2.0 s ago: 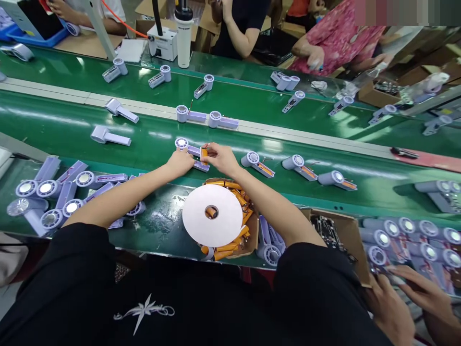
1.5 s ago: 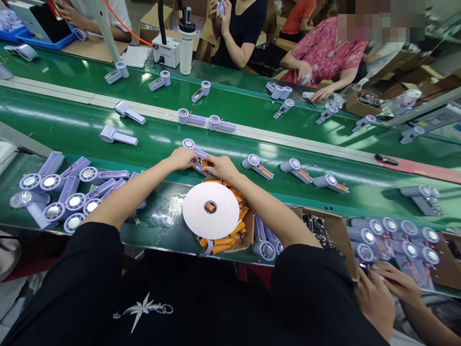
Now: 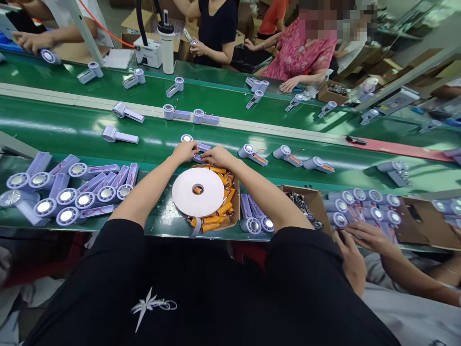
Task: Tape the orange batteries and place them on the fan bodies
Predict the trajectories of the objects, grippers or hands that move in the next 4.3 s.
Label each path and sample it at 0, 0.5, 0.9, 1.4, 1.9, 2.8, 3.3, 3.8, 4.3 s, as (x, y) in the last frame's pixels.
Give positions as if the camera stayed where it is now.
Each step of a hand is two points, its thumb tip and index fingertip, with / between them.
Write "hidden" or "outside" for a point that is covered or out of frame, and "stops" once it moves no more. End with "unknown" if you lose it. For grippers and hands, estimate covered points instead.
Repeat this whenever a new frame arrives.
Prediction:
white tape roll: (198, 191) (198, 191) (198, 185) (167, 176) (177, 186) (190, 192) (215, 192) stops
purple fan body: (198, 158) (205, 156) (244, 156) stops
orange battery: hidden hidden hidden hidden (242, 199) (238, 203) (230, 208) (221, 213) (233, 210)
left hand: (197, 151)/(197, 151) (204, 153)/(206, 148) (185, 214)/(200, 189) (170, 205)/(168, 182) (178, 212)/(181, 194) (185, 220)/(204, 210) (220, 211)/(229, 198) (243, 207)/(237, 207) (239, 212)/(248, 210)
right hand: (204, 159)/(201, 158) (214, 159)/(209, 156) (228, 192)/(227, 191) (197, 231)/(198, 229) (238, 202)/(237, 197) (237, 208)/(235, 196) (223, 214)/(221, 200) (218, 220)/(213, 208) (227, 216)/(232, 193)

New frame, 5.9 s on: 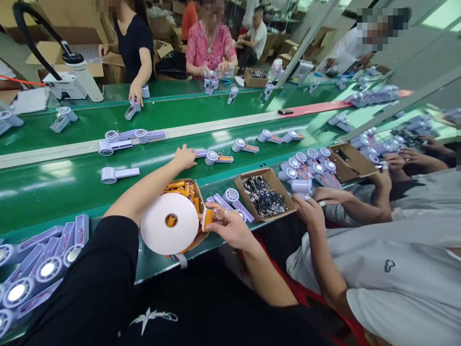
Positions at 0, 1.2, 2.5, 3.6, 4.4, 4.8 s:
white tape roll: (170, 223) (170, 223) (85, 227) (145, 229) (179, 212) (192, 228)
purple fan body: (196, 154) (176, 168) (197, 170) stops
orange battery: (207, 220) (178, 172) (205, 174) stops
orange battery: hidden hidden hidden (165, 226) (226, 199) (240, 197)
left hand: (198, 164)/(198, 158) (183, 165)/(181, 163) (120, 247)/(91, 233) (134, 254)/(149, 235) (167, 234)/(177, 224) (179, 247)/(190, 240)
right hand: (203, 227)/(200, 207) (180, 176)/(179, 169) (166, 250)/(163, 244) (178, 222)/(177, 211) (233, 192)/(235, 183) (247, 192)/(247, 183)

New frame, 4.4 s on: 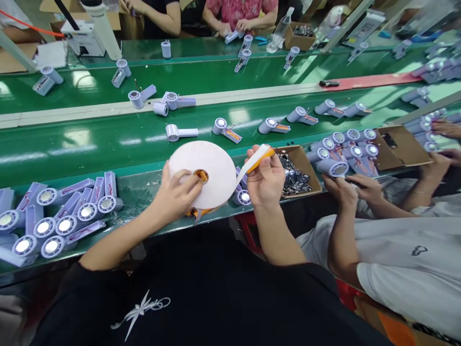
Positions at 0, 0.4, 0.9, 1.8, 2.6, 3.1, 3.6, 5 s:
white tape roll: (202, 175) (212, 193) (208, 178) (208, 178) (208, 178) (208, 178) (208, 178) (167, 178)
purple fan body: (181, 133) (181, 133) (187, 129) (191, 139) (196, 134) (209, 132) stops
purple fan body: (161, 107) (161, 107) (161, 107) (161, 107) (161, 107) (184, 77) (174, 87) hidden
purple fan body: (180, 100) (180, 100) (180, 100) (180, 100) (180, 100) (202, 91) (203, 92) (204, 97)
orange battery: (261, 160) (276, 160) (256, 165) (201, 131) (200, 137) (215, 136) stops
left hand: (189, 195)/(199, 187) (199, 208)/(210, 203) (188, 129)/(188, 124) (189, 137)/(189, 137) (197, 129)/(196, 129) (180, 105)/(179, 99) (165, 105)/(167, 103) (165, 205)/(159, 184)
right hand: (267, 155)/(266, 149) (283, 155)/(280, 149) (262, 165)/(263, 158) (199, 134)/(198, 127) (200, 144)/(199, 141) (205, 109)/(203, 104) (210, 101)/(206, 94) (183, 244)/(186, 252)

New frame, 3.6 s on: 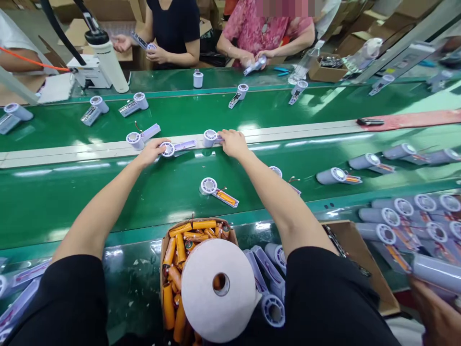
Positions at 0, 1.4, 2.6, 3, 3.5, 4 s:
white tape roll: (218, 288) (148, 326) (147, 314) (150, 327) (194, 288) (194, 288)
purple fan body: hidden (103, 316) (103, 316) (114, 295) (125, 273) (169, 196)
orange battery: hidden hidden hidden outside outside (247, 285)
left hand: (169, 149)/(172, 143) (146, 341)/outside (132, 339)/(150, 345) outside (155, 303)/(158, 271) (159, 213)/(166, 201)
right hand: (223, 142)/(218, 133) outside outside/(213, 317) outside/(199, 290) (310, 332)/(326, 279) (237, 251)/(254, 219)

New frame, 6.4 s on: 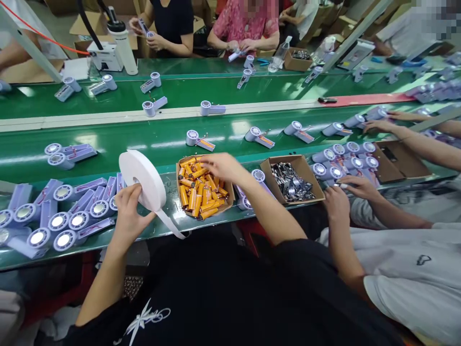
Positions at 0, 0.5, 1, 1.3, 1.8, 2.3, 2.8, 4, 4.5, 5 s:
white tape roll: (142, 180) (158, 182) (176, 178) (173, 179) (168, 185) (177, 189) (176, 177) (212, 197) (202, 190) (199, 191)
orange battery: hidden hidden hidden hidden (214, 164) (217, 175) (221, 170) (268, 161) (286, 163) (256, 172)
left hand: (153, 206)/(144, 186) (162, 208)/(159, 188) (174, 206)/(176, 185) (174, 206)/(174, 185) (163, 207)/(169, 190) (164, 208)/(181, 195) (166, 202)/(186, 188) (220, 225)/(212, 191) (203, 217)/(212, 191) (187, 215)/(206, 200)
right hand: (203, 167)/(196, 168) (210, 161)/(201, 155) (207, 160)/(199, 155) (208, 162)/(205, 160) (220, 153)/(216, 147) (204, 192)/(191, 164) (206, 182)/(201, 170) (257, 159)/(262, 146) (268, 161)/(275, 148) (236, 175)/(243, 160)

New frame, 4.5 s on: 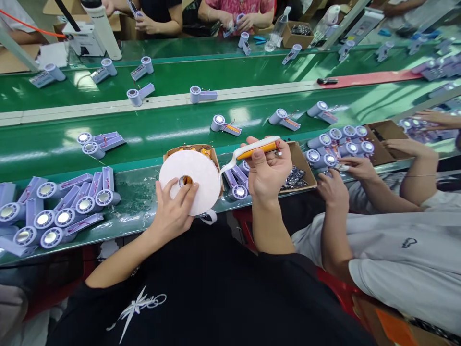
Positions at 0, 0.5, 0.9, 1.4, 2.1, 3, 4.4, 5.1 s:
white tape roll: (189, 182) (187, 182) (190, 170) (191, 174) (191, 174) (187, 177) (158, 179) (186, 184)
purple fan body: (102, 146) (102, 146) (102, 146) (138, 135) (179, 132) (184, 127) stops
orange battery: (257, 150) (225, 160) (237, 123) (216, 133) (183, 129) (192, 131) stops
orange battery: hidden hidden hidden hidden hidden hidden (195, 155) (253, 115)
left hand: (192, 208)/(198, 182) (176, 207)/(194, 191) (185, 197)/(195, 176) (140, 143)/(140, 132) (179, 127)/(180, 132) (178, 204)/(189, 182) (154, 203)/(162, 186) (174, 213)/(187, 190)
right hand: (251, 149)/(261, 134) (219, 165)/(229, 149) (244, 116)/(259, 99) (225, 147)/(236, 137) (184, 138)/(182, 132) (205, 195)/(209, 198) (184, 169)/(184, 153) (247, 117)/(250, 111)

